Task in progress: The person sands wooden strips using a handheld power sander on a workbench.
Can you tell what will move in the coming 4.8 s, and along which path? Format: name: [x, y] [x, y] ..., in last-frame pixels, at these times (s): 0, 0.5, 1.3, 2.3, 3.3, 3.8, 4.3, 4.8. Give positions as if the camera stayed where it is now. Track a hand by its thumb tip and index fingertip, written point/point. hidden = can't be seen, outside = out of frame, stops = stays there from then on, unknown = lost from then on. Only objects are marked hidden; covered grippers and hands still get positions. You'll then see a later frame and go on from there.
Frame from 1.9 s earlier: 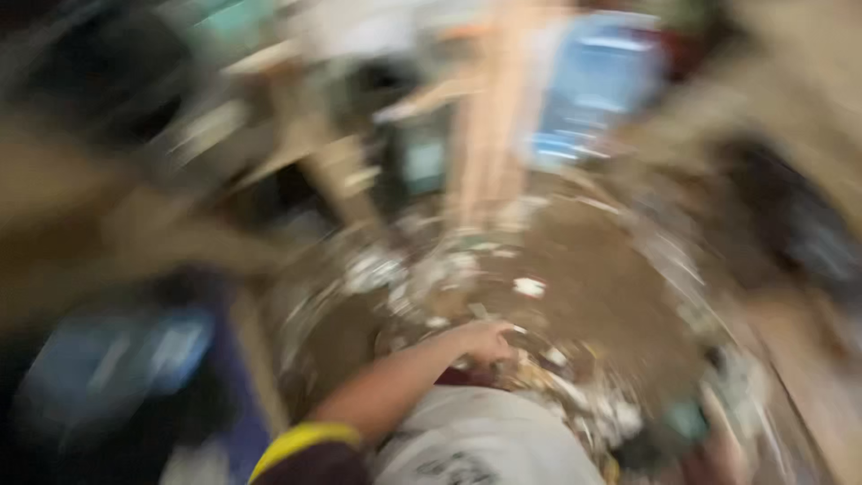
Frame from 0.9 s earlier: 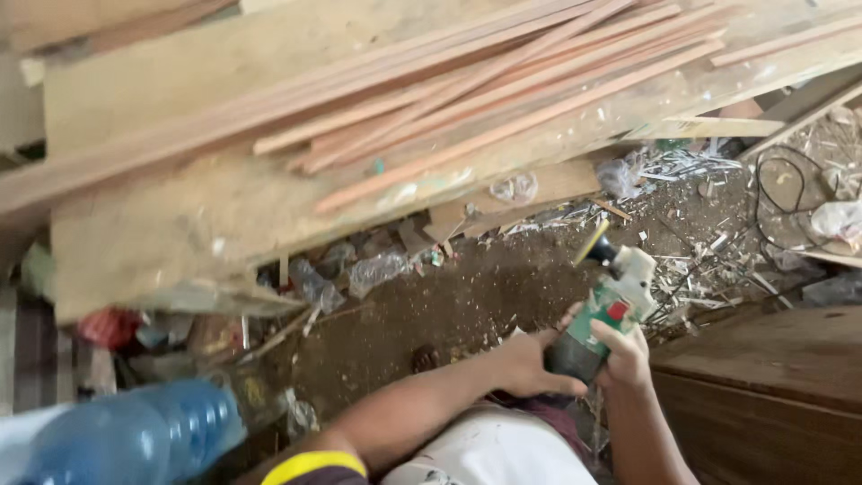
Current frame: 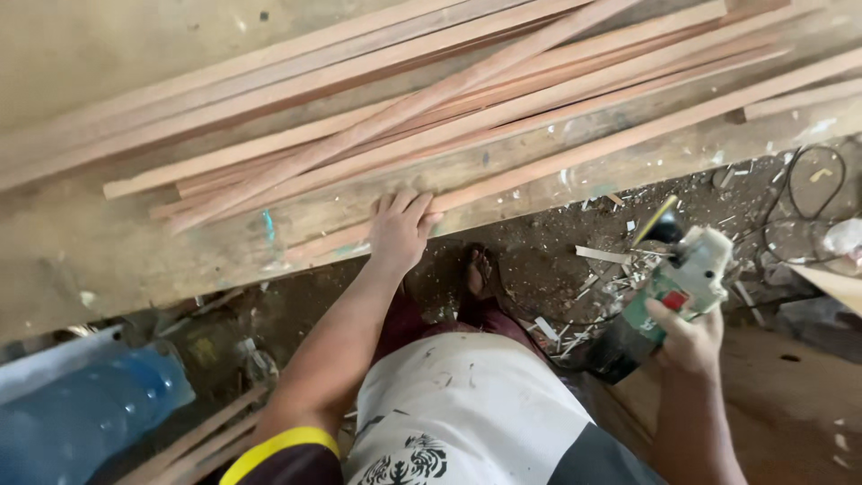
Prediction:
green and white power sander: [660, 304] [575, 318] [620, 348] [580, 297] [293, 309] [261, 307] [367, 286] [272, 302]
long reddish wooden strip: [579, 155] [526, 174] [460, 199] [489, 212] [376, 231] [377, 227] [383, 217] [355, 227]
left hand: [434, 215]/[429, 199] [480, 214]/[474, 178] [412, 231]/[409, 217] [385, 237]/[393, 207] [251, 257]/[259, 256] stops
right hand: [651, 303]/[664, 269] [546, 300]/[598, 291] [586, 333]/[646, 336] [556, 305]/[619, 262] [294, 343]/[304, 276] [269, 340]/[270, 272] [346, 314]/[381, 259] [271, 337]/[284, 273]

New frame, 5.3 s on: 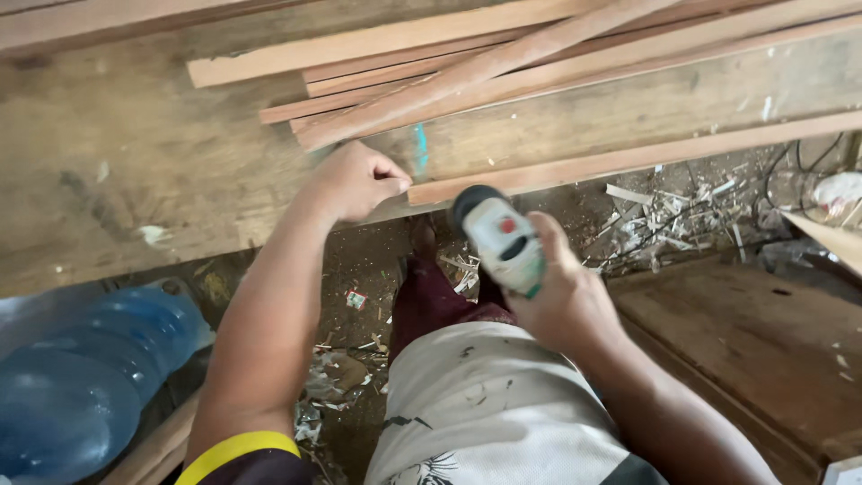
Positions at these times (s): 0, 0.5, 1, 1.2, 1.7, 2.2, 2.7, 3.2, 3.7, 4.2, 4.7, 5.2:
green and white power sander: [506, 248] [554, 244] [453, 255] [460, 252] [504, 247] [496, 238] [596, 226] [457, 229] [579, 214] [586, 231] [759, 216] [545, 239]
long reddish wooden strip: [660, 154] [644, 156] [626, 162] [637, 158] [634, 158] [661, 155] [662, 151] [683, 152] [793, 138] [796, 142] [773, 148] [765, 144]
left hand: [404, 185]/[411, 185] [405, 188]/[412, 186] [404, 187]/[410, 185] [404, 187]/[411, 185] [403, 185]/[412, 183] [402, 190]/[410, 185] [409, 192]/[413, 180] [345, 213]/[346, 201] [441, 192]/[443, 177] [457, 195]/[458, 178] [461, 204]/[455, 179] [391, 177]/[368, 159]
right hand: [506, 292]/[531, 216] [535, 280]/[584, 217] [464, 297]/[475, 218] [471, 295]/[483, 218] [500, 290]/[535, 222] [499, 282]/[521, 206] [564, 265]/[624, 203] [476, 273]/[484, 194] [580, 257]/[615, 186] [589, 275]/[627, 211] [723, 237]/[794, 197] [559, 289]/[583, 212]

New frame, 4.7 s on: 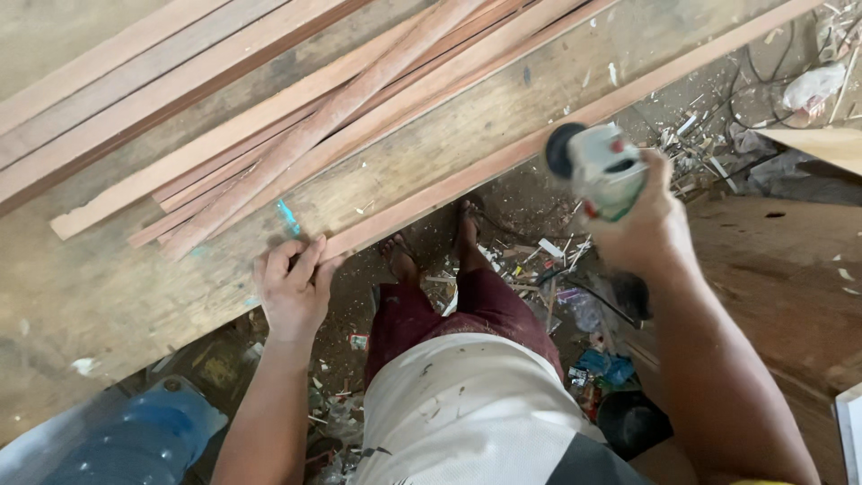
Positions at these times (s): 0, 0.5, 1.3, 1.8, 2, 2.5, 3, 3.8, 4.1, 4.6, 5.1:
green and white power sander: [609, 186] [406, 272] [603, 175] [375, 281] [467, 241] [363, 290] [644, 161] [479, 226] [581, 186] [511, 202] [591, 152]
long reddish wooden strip: [559, 133] [522, 143] [517, 127] [495, 152] [470, 163] [507, 157] [579, 120] [580, 118] [582, 117] [575, 121] [583, 122]
left hand: [341, 255]/[322, 237] [257, 255]/[228, 247] [263, 239]/[229, 228] [245, 250]/[227, 227] [239, 256]/[223, 231] [242, 254]/[234, 231] [278, 232]/[229, 236] stops
right hand: [583, 216]/[635, 158] [433, 315]/[433, 236] [575, 201]/[630, 143] [411, 318]/[395, 242] [465, 285]/[478, 215] [403, 325]/[390, 251] [629, 202]/[666, 129] [510, 263]/[507, 185] [587, 228]/[604, 150] [524, 242]/[541, 170] [605, 197]/[603, 116]

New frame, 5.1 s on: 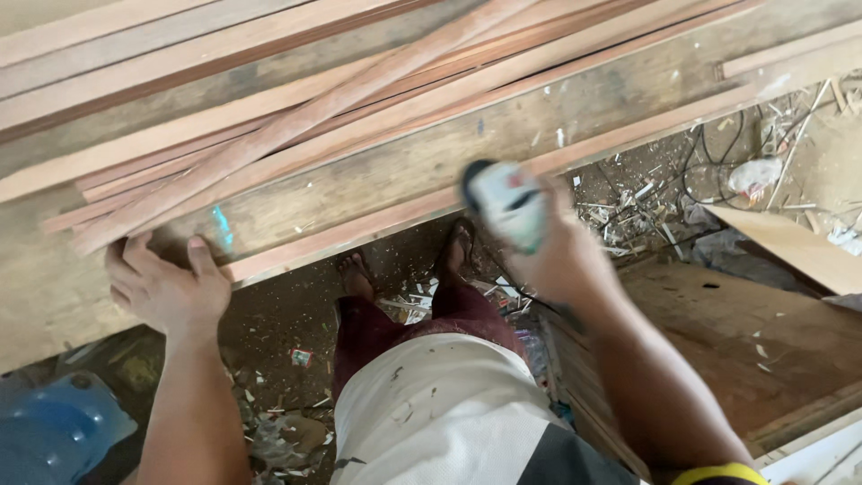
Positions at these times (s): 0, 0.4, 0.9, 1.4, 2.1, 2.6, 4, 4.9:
green and white power sander: [512, 212] [562, 213] [583, 211] [572, 231] [553, 206] [634, 179] [537, 190] [577, 193]
long reddish wooden strip: [496, 185] [503, 182] [501, 183] [426, 202] [351, 223] [369, 215] [361, 221] [362, 220]
left hand: [193, 239]/[149, 234] [201, 242]/[149, 236] [198, 244]/[148, 236] [260, 260]/[247, 257] [313, 205]/[294, 210] [310, 202]/[294, 208] [306, 212]/[295, 212] [304, 211]/[293, 209]
right hand: [518, 256]/[527, 180] [551, 246]/[594, 190] [576, 250]/[596, 186] [560, 266]/[600, 205] [547, 250]/[579, 186] [609, 203]/[664, 155] [547, 235]/[561, 180] [588, 236]/[604, 159]

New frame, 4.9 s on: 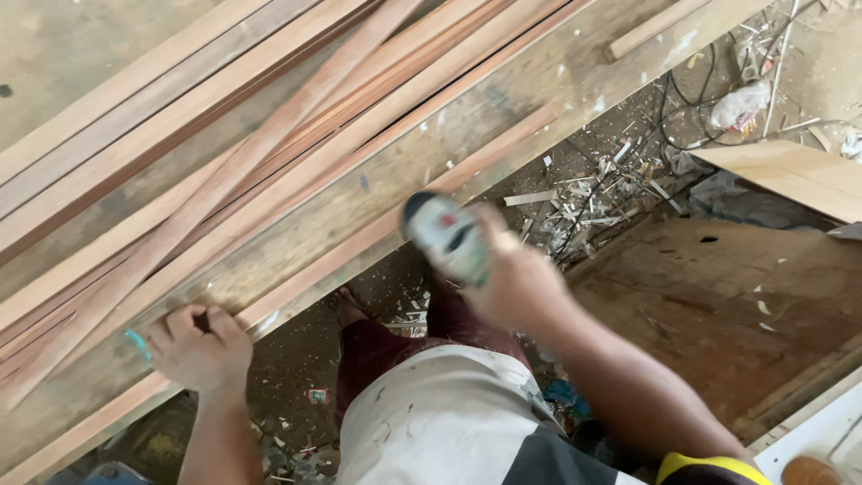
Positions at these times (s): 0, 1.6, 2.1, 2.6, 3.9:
green and white power sander: [453, 242] [561, 165] [321, 321] [459, 235] [681, 232]
long reddish wooden strip: [276, 299] [298, 276] [250, 318] [259, 311] [390, 305]
left hand: [209, 310]/[198, 312] [172, 315]/[198, 321] [170, 324]/[181, 310] [201, 329]/[187, 321] [499, 256]/[474, 251]
right hand: [473, 285]/[474, 200] [553, 205]/[579, 139] [363, 351]/[342, 276] [451, 291]/[479, 213] [669, 269]/[663, 185]

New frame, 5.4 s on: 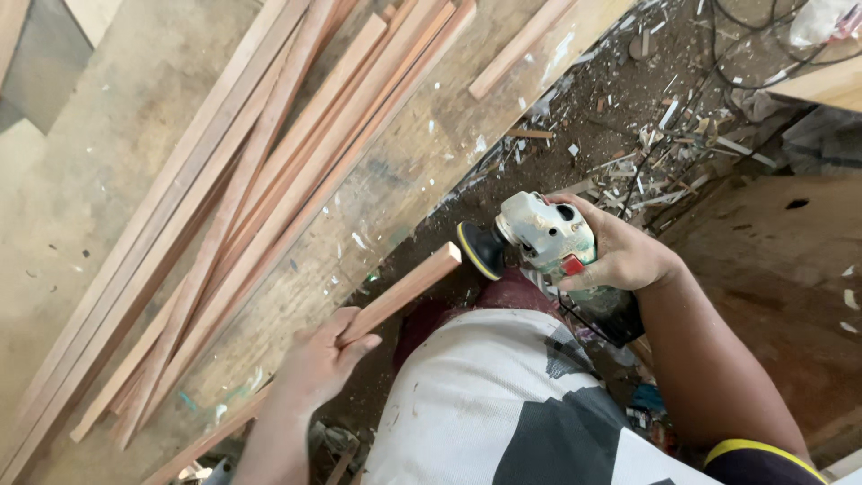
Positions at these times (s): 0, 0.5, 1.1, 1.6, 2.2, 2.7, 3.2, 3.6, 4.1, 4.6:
green and white power sander: [563, 256] [586, 263] [620, 287] [448, 362] [334, 436] [319, 423] [209, 439] [208, 438] [224, 429] [273, 384]
long reddish wooden strip: [296, 370] [266, 358] [229, 344] [317, 282] [377, 240] [395, 235] [391, 231] [391, 231] [391, 231] [395, 219]
right hand: [565, 288]/[545, 203] [575, 278]/[569, 211] [607, 292]/[603, 254] [438, 371]/[433, 325] [325, 446]/[323, 396] [306, 445]/[322, 376] [223, 469]/[205, 416] [221, 467]/[202, 415] [242, 459]/[222, 402] [279, 412]/[273, 361]

